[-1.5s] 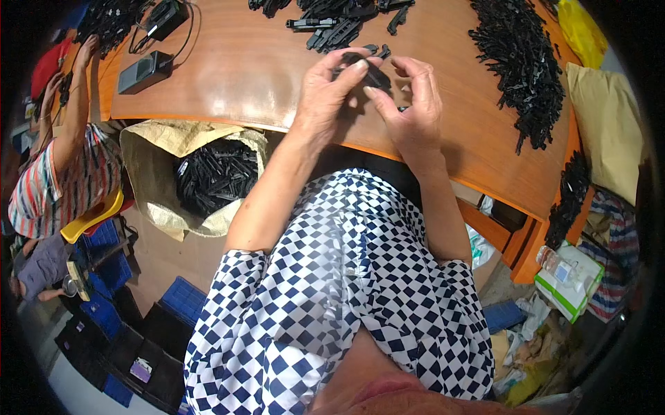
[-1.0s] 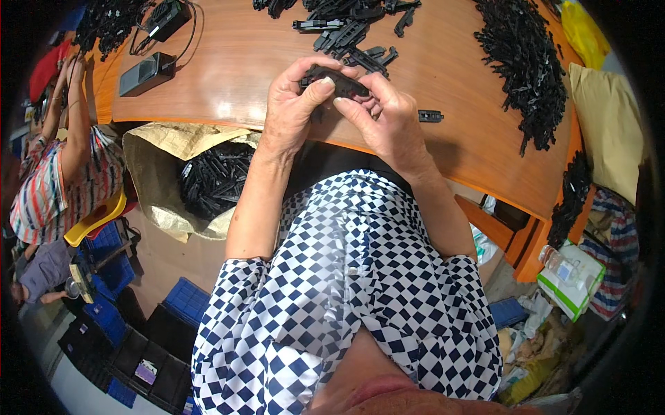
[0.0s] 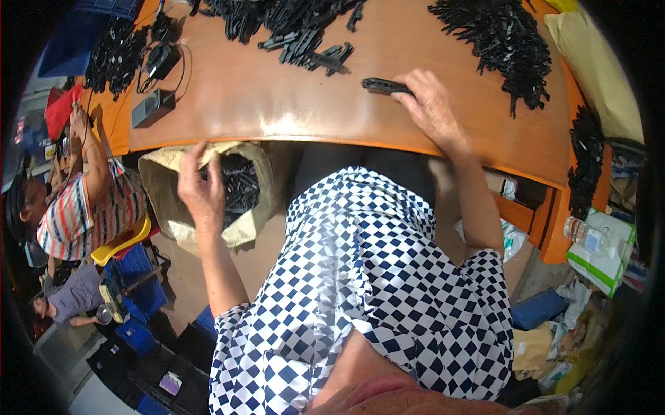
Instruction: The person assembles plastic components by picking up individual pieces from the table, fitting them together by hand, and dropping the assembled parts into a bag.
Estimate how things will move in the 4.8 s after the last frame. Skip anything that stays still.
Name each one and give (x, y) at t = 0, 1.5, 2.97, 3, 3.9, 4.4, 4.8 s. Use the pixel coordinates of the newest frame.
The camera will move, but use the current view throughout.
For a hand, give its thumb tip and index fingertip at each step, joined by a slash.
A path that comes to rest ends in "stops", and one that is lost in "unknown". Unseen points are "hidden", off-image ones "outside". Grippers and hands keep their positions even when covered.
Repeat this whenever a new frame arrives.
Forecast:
black plastic clip assembly: (387, 86) (323, 68) (359, 83) (358, 79) (340, 68) (330, 62) (339, 86)
black plastic housing: hidden hidden hidden hidden (385, 45) (359, 43) (378, 53)
thin black plastic lever: hidden hidden outside outside outside (385, 29) (393, 58)
left hand: (213, 155)/(205, 143) (335, 84)/(329, 60) (345, 87)/(353, 76) (345, 85)/(353, 75) (372, 54)/(371, 45) (342, 37)/(353, 38) (352, 46)/(365, 58)
right hand: (399, 95)/(398, 81) (345, 89)/(335, 74) (350, 109)/(354, 94) (351, 106)/(355, 92) (435, 3)/outside (386, 60)/(379, 43) (385, 73)/(383, 60)

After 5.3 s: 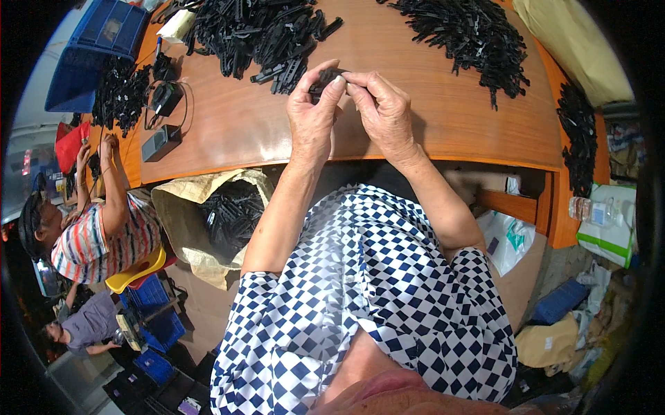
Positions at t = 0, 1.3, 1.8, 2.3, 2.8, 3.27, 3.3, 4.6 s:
black plastic housing: (329, 80) (234, 155) (224, 171) (227, 173) (236, 175) (193, 195) (196, 194) hidden
left hand: (343, 81)/(336, 65) (216, 159)/(232, 139) (211, 175)/(224, 159) (214, 174)/(228, 159) (217, 174)/(232, 162) (186, 186)/(192, 178) (187, 186)/(192, 179) (211, 217)/(205, 214)
right hand: (352, 85)/(349, 77) (248, 156)/(255, 157) (240, 171)/(244, 171) (242, 173)/(248, 178) (253, 173)/(257, 179) (272, 158)/(269, 154) (275, 154)/(273, 151) (353, 76)/(350, 70)

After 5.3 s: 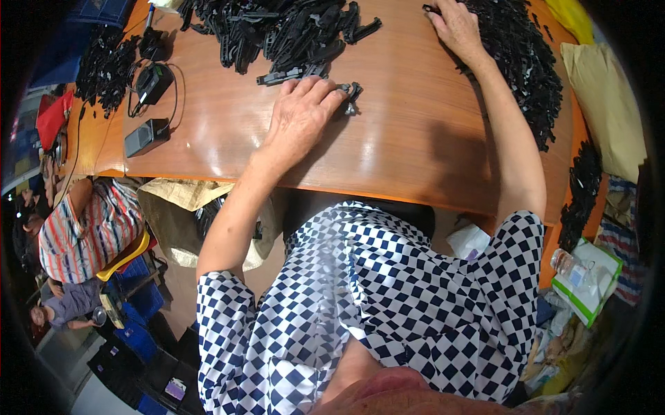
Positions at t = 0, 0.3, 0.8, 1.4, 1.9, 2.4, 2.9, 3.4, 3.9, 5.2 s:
black plastic housing: (335, 100) (330, 87) (308, 113) (305, 147) (304, 126) (317, 132) (324, 130) (325, 134) (324, 140) (322, 148)
thin black plastic lever: (431, 9) (406, 43) (394, 44) (300, 183) hidden hidden hidden hidden hidden hidden
left hand: (328, 104)/(340, 91) (325, 98)/(329, 79) (291, 107)/(305, 100) (302, 124)/(313, 131) (308, 126)/(313, 115) (304, 133)/(312, 115) (313, 131)/(323, 115) (312, 139)/(321, 120) (311, 145)/(319, 127) (310, 137)/(321, 121)
right hand: (434, 14)/(438, 10) (415, 40)/(413, 29) (398, 45)/(402, 39) (331, 158)/(324, 151) (327, 143)/(324, 136) (316, 157)/(326, 131) (320, 147)/(337, 131) (323, 153)/(339, 135) (323, 160)/(335, 134) (351, 169)/(357, 153)

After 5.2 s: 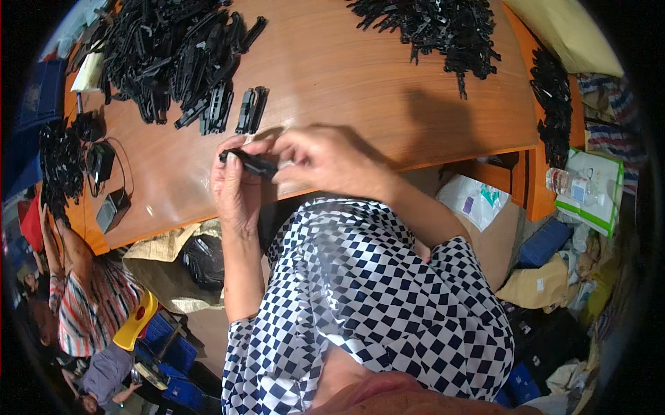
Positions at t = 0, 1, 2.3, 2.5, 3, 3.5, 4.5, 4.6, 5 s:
black plastic housing: (249, 162) hidden (236, 156) (226, 163) (234, 162) hidden hidden hidden hidden
black plastic housing: (258, 110) (262, 102) (251, 138) (249, 146) (261, 150) (254, 167) hidden hidden hidden
thin black plastic lever: hidden (358, 75) (270, 139) hidden hidden hidden hidden hidden hidden
black plastic housing: (245, 111) (245, 111) (245, 111) (245, 111) (245, 111) (245, 111) (247, 114) (250, 116) (256, 126)
thin black plastic lever: hidden hidden hidden hidden hidden hidden (397, 72) (384, 79) (297, 124)
left hand: (231, 157)/(240, 138) (264, 109)/(261, 97) (251, 134)/(253, 123) (238, 143)/(242, 127) (248, 151)/(253, 130) (236, 169)/(238, 149) (247, 124)/(236, 117) (249, 128)/(241, 119) (249, 138)/(243, 125)
right hand: (280, 171)/(284, 153) (367, 76)/(363, 71) (269, 146)/(271, 135) (264, 162)/(273, 137) (262, 161)/(270, 143) (256, 182)/(260, 160) (404, 77)/(393, 66) (394, 85)/(380, 75) (305, 129)/(295, 114)

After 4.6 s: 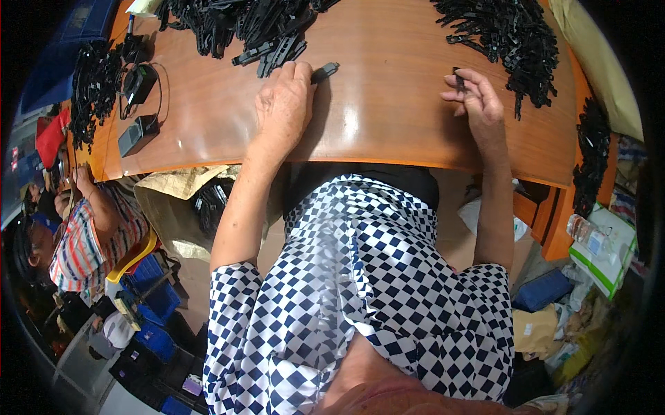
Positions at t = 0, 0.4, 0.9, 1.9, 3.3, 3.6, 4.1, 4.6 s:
black plastic housing: (320, 74) (324, 84) (324, 101) (326, 95) (233, 74) (234, 94) (266, 101) (283, 104)
thin black plastic lever: (459, 81) (367, 96) (346, 104) hidden hidden hidden hidden hidden
black plastic housing: hidden (254, 52) (254, 52) (254, 52) (266, 57) (267, 71) (291, 79) (304, 83)
thin black plastic lever: hidden hidden hidden hidden (402, 56) (316, 83) (313, 82) hidden
left hand: (312, 87)/(306, 75) (310, 96)/(309, 80) (317, 107)/(325, 85) (332, 97)/(330, 83) (251, 64)/(247, 67) (262, 77)/(251, 79) (305, 85)/(295, 64) (315, 85)/(313, 74)
right hand: (468, 89)/(456, 75) (373, 103)/(366, 86) (341, 112)/(339, 95) (335, 118)/(342, 96) (406, 60)/(399, 50) (327, 91)/(318, 79) (317, 91)/(317, 83) (324, 96)/(326, 86)

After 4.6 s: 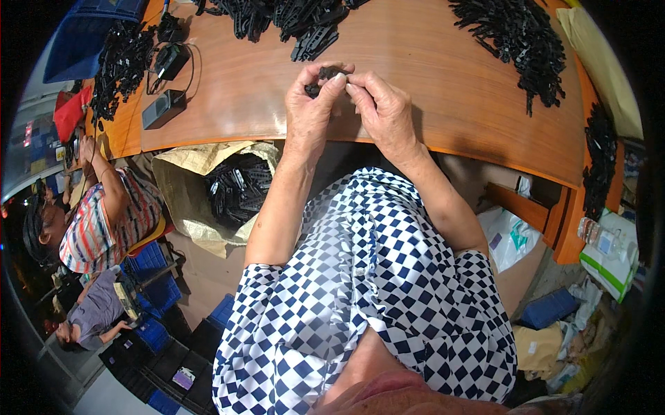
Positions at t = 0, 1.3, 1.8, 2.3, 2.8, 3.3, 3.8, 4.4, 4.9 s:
black plastic housing: hidden hidden hidden hidden (347, 53) (340, 64) (347, 70) (347, 81) (359, 66)
thin black plastic lever: hidden hidden hidden (485, 46) (360, 42) (365, 77) hidden hidden hidden
left hand: (343, 76)/(341, 68) (216, 184)/(211, 175) (348, 25)/(349, 15) (322, 23)/(317, 18) (339, 48)/(343, 45) (338, 68)/(340, 62) (350, 66)/(351, 62) (337, 79)/(344, 67) (357, 46)/(360, 50)
right hand: (349, 89)/(352, 79) (375, 117)/(377, 103) (499, 88)/(503, 84) (489, 53)/(484, 27) (371, 49)/(377, 42) (359, 78)/(363, 69) (365, 85)/(364, 69) (342, 102)/(361, 89) (368, 105)/(377, 81)

